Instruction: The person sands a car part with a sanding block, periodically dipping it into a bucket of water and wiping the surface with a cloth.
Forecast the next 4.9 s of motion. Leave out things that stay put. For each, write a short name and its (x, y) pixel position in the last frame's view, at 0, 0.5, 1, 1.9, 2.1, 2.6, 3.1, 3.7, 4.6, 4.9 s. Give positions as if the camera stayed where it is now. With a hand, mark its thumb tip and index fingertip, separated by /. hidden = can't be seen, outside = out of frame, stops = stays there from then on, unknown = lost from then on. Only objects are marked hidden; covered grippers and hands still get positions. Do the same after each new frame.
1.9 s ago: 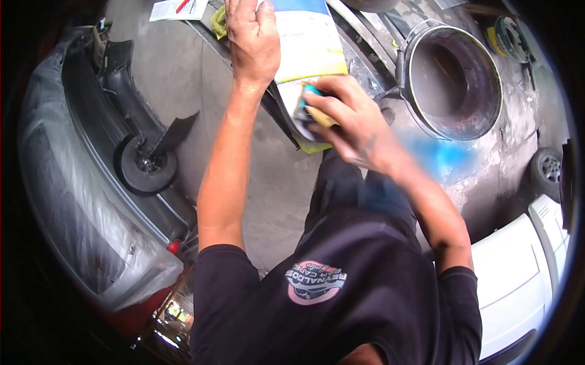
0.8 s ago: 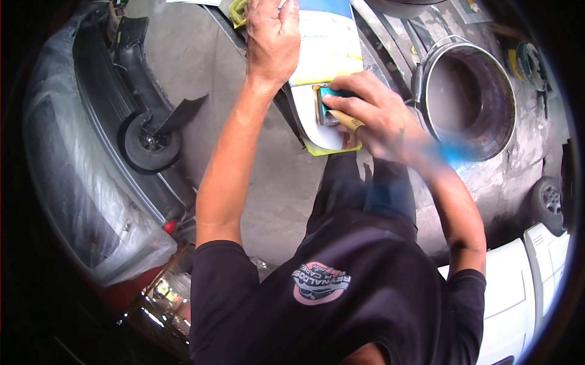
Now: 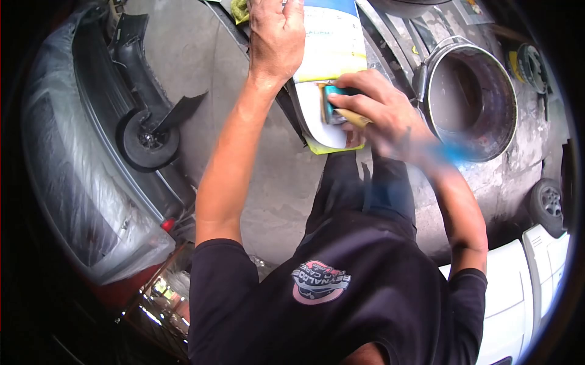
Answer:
teal and black sanding block with tan sandpaper: (336, 105) (308, 104) (319, 105) (320, 110) (323, 112) (298, 113) (325, 110) (336, 115) (340, 139) (341, 143)
left hand: outside outside (295, 8)/outside (294, 11)/outside (293, 12)/outside (293, 9)/outside (295, 10)/outside (298, 10)/outside stops
right hand: (350, 121)/(332, 98) (336, 125)/(312, 100) (336, 123)/(316, 102) (339, 128)/(316, 105) (336, 131)/(317, 107) (328, 135)/(303, 108) (338, 133)/(316, 106) (346, 136)/(329, 109) (333, 154)/(342, 127) (331, 154)/(344, 131)

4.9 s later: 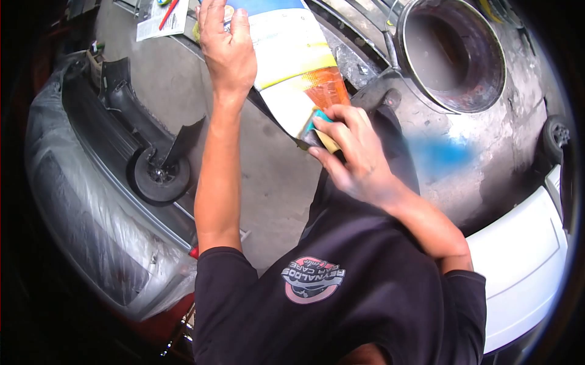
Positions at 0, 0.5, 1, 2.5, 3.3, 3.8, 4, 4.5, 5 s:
teal and black sanding block with tan sandpaper: (317, 130) (304, 110) (311, 121) (287, 102) (302, 109) (312, 114) (280, 103) (330, 109) (297, 117)
left hand: (241, 17)/outside (238, 14)/outside (240, 19)/outside (239, 16)/outside (245, 15)/outside (238, 18)/outside (241, 15)/outside (246, 5)/outside (269, 24)/outside
right hand: (313, 144)/(315, 117) (308, 138)/(314, 111) (308, 140)/(315, 112) (294, 127)/(295, 99) (303, 128)/(299, 98) (308, 133)/(305, 104) (291, 126)/(289, 98) (330, 131)/(332, 102) (298, 146)/(301, 113)

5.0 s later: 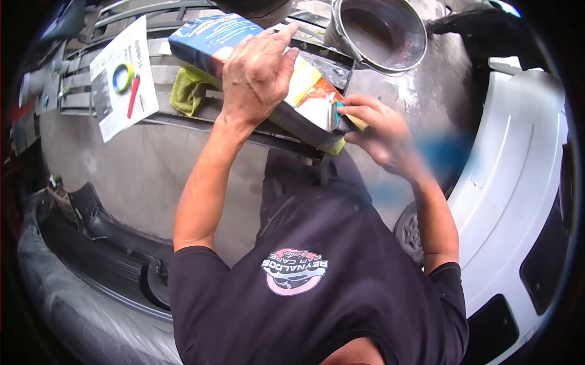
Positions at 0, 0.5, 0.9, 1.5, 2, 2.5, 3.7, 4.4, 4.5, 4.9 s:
teal and black sanding block with tan sandpaper: (339, 116) (340, 109) (319, 111) (309, 117) (313, 115) (315, 113) (331, 103) (318, 108) (318, 105) (313, 112)
left hand: (293, 50)/(295, 26) (287, 52)/(296, 32) (289, 64)/(299, 36) (286, 62)/(301, 37) (283, 59)/(300, 35) (287, 63)/(299, 33) (289, 63)/(301, 30) (288, 63)/(302, 32) (284, 58)/(302, 32) (292, 64)/(302, 30)
right hand: (350, 139)/(343, 110) (346, 129)/(340, 104) (326, 134)/(316, 105) (333, 134)/(318, 105) (334, 133)/(314, 103) (334, 134)/(317, 102) (337, 130)/(324, 98) (332, 131)/(317, 100) stops

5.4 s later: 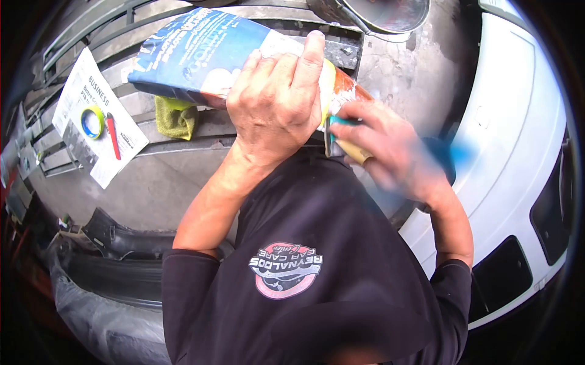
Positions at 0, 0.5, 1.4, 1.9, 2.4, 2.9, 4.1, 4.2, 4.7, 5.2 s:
teal and black sanding block with tan sandpaper: (339, 137) (337, 137) (336, 133) (337, 135) (341, 132) (358, 118) hidden hidden (395, 66) (368, 123)
left hand: (311, 75)/(319, 32) (312, 75)/(319, 32) (316, 78)/(317, 35) (316, 80)/(316, 34) (312, 79)/(317, 34) (306, 74)/(319, 31) (314, 81)/(314, 53) (335, 107)/(322, 72) (361, 170)/(358, 127) (312, 77)/(318, 52)
right hand: (364, 155)/(340, 125) (361, 159)/(337, 126) (354, 157)/(333, 125) (353, 161)/(335, 130) (360, 155)/(342, 125) (372, 146)/(350, 120) (364, 15)/(365, 13) (378, 11)/(379, 5) (396, 84)/(400, 58) (375, 145)/(371, 116)

